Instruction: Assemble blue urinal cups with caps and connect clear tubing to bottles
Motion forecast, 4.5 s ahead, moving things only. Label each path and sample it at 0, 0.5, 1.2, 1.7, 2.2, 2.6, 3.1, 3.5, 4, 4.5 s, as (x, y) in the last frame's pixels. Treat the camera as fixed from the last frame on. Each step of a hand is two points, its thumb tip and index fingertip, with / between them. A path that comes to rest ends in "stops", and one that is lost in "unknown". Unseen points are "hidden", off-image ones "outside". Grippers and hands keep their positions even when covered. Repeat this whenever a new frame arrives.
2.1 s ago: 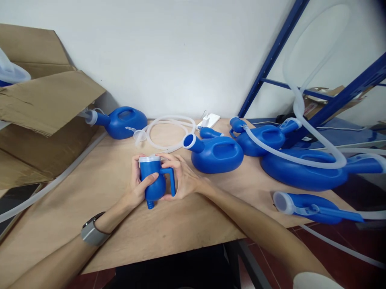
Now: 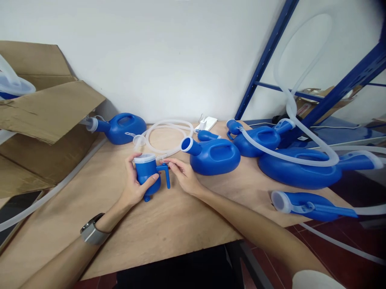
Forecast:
blue urinal cup with handle and translucent cap: (148, 174) (148, 176) (147, 176) (146, 166) (142, 166) (143, 167) (145, 167) (148, 172) (152, 171) (155, 170)
right hand: (169, 163)/(159, 160) (165, 170)/(160, 164) (170, 173)/(157, 169) (170, 170)/(156, 172) (162, 172)/(158, 173) (159, 171)/(158, 168) (161, 174)/(156, 166) (160, 176)/(154, 167) (157, 179)/(155, 169) (158, 174)/(157, 168)

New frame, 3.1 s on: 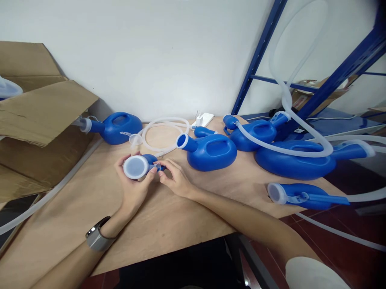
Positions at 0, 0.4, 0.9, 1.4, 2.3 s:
blue urinal cup with handle and translucent cap: (141, 166) (144, 170) (149, 170) (151, 169) (157, 174)
left hand: (154, 167)/(131, 155) (150, 171)/(150, 164) (151, 171)/(154, 169) (149, 171)/(156, 167) (152, 168)/(156, 167)

